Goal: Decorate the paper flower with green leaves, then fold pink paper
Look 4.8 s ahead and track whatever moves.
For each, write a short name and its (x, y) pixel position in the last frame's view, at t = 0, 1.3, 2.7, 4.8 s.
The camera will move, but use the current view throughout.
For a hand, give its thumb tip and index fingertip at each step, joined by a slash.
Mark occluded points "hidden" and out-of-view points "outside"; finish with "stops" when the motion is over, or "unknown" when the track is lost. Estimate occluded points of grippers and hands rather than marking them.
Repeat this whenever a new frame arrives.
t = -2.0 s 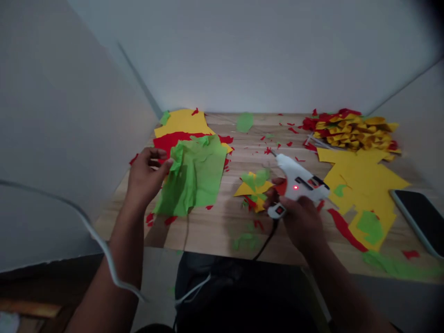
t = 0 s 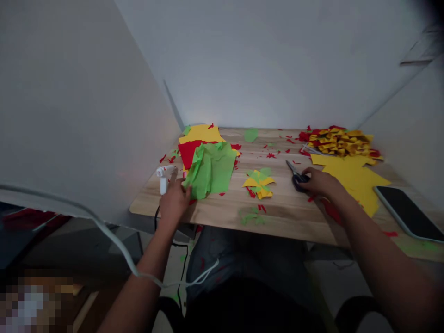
dark-handled scissors: (298, 178) (224, 211) (211, 181) (210, 159)
left hand: (190, 185)/(185, 180) (202, 177)/(195, 178) (193, 175)/(185, 171) unknown
right hand: (299, 181)/(305, 176) (219, 210)/(214, 221) (209, 179)/(201, 193) (203, 154)/(202, 166)

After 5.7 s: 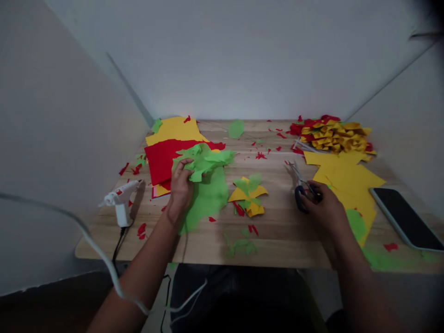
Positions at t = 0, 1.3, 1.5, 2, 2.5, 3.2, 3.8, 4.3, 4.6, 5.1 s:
dark-handled scissors: (302, 187) (281, 171) (281, 171) (281, 171) (281, 171) (281, 171) (281, 171) (287, 178) (265, 169) (228, 171)
smaller green tissue piece: (205, 160) (214, 160) (216, 159) (224, 153) (216, 153) (220, 163) (216, 160) (217, 160) (217, 157) (214, 156)
left hand: (193, 170)/(189, 164) (202, 155)/(204, 152) (197, 151)/(197, 149) (215, 154)/(216, 155) (218, 156)/(215, 158) (214, 154)/(211, 154) (207, 150)/(204, 150) (209, 150)/(208, 151) (208, 149)/(206, 149) (204, 148)/(204, 148)
right hand: (301, 194)/(307, 183) (225, 166)/(219, 157) (233, 160)/(235, 163) (228, 159)/(231, 160) (220, 166)/(219, 149) (224, 159)/(228, 162) (280, 171)/(283, 169) (297, 186)/(302, 177) (274, 187)/(276, 174) (238, 185)/(244, 175)

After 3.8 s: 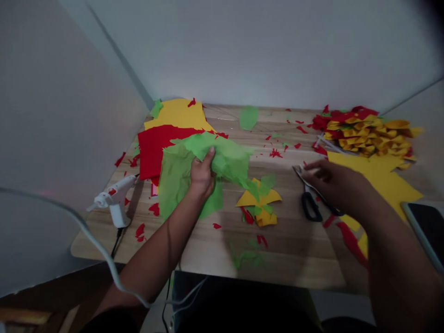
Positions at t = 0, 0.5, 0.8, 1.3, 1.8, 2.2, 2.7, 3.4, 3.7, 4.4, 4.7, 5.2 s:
dark-handled scissors: (309, 193) (317, 193) (311, 201) (253, 195) (240, 196) (239, 198) (240, 195) (240, 189) (236, 190) (246, 180) (238, 187) (238, 190)
left hand: (215, 147)/(212, 145) (218, 147)/(216, 146) (217, 146)/(215, 145) (213, 146)/(212, 144) (216, 147)/(218, 147) (218, 149)/(221, 147) (225, 152)/(223, 151) (222, 151)/(219, 148) (225, 153)/(222, 150) (223, 152)/(220, 149) (225, 154)/(222, 150) (227, 159)/(223, 152)
right hand: (301, 176)/(303, 174) (318, 195)/(324, 185) (297, 203)/(297, 183) (252, 194)/(257, 179) (247, 193)/(252, 179) (251, 191)/(254, 180) (248, 191)/(254, 177) (253, 187)/(259, 176) (250, 190)/(256, 175) (256, 181)/(264, 170) (253, 188)/(259, 171) (250, 191)/(255, 172)

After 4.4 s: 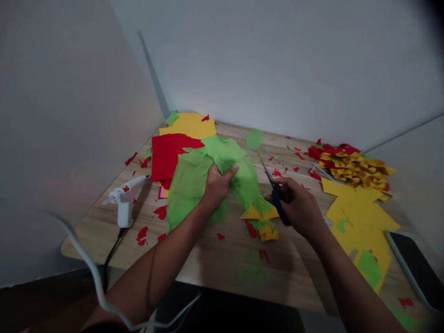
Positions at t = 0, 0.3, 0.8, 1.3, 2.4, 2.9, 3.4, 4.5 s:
dark-handled scissors: (274, 188) (267, 193) (269, 194) (271, 198) (279, 190) (277, 190) (279, 188) (294, 211)
left hand: (239, 165)/(235, 162) (241, 166)/(236, 163) (243, 171)/(238, 165) (242, 171)/(237, 161) (243, 180)/(241, 163) (238, 179)/(241, 165) (244, 174)/(243, 172) unknown
right hand: (266, 195)/(271, 185) (262, 201)/(267, 186) (260, 203)/(264, 187) (260, 205)/(261, 191) (266, 196)/(269, 187) (265, 198)/(267, 189) (268, 196)/(270, 189) (283, 214)/(283, 201)

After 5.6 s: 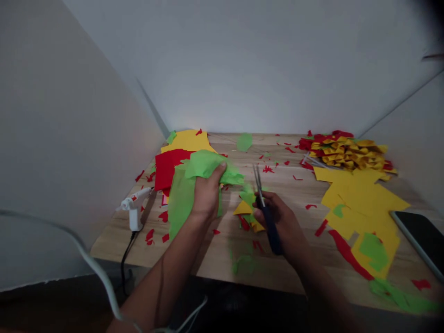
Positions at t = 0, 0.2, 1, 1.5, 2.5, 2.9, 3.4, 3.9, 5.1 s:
dark-handled scissors: (264, 205) (272, 183) (260, 174) (246, 193) (247, 177) (256, 157) (244, 169) (251, 164) (248, 166)
smaller green tissue piece: (213, 168) (235, 177) (233, 185) (224, 203) (225, 185) (228, 158) (218, 164) (217, 164) (214, 164)
left hand: (228, 164)/(223, 163) (248, 180)/(242, 178) (233, 200)/(228, 195) (219, 182)/(217, 182) (226, 178)/(224, 179) (225, 150)/(222, 149) (223, 161)/(216, 159) (221, 159)/(212, 158) (219, 160)/(209, 161)
right hand: (251, 208)/(256, 195) (251, 187)/(261, 177) (242, 180)/(251, 168) (230, 208)/(237, 191) (235, 186)/(241, 173) (246, 166)/(249, 154) (237, 177)/(234, 164) (242, 172)/(241, 162) (243, 175)/(241, 169)

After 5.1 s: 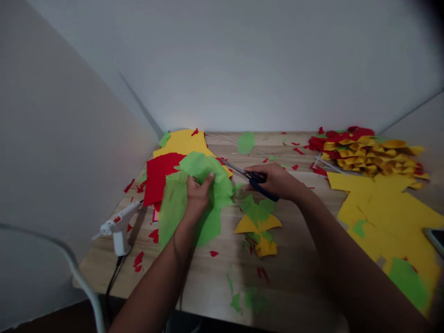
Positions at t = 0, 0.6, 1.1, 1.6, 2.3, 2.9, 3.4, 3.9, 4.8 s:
dark-handled scissors: (251, 179) (264, 173) (268, 177) (261, 190) (253, 187) (249, 187) (252, 187) (245, 186) (252, 178)
smaller green tissue piece: (210, 177) (219, 187) (226, 195) (224, 185) (218, 187) (221, 189) (218, 189) (215, 189) (216, 193)
right hand: (245, 190)/(242, 181) (257, 182)/(257, 173) (261, 185)/(263, 180) (254, 201)/(250, 193) (246, 197)/(243, 188) (243, 199)/(234, 185) (245, 198)/(246, 191) (237, 198)/(234, 194) (243, 190)/(238, 182)

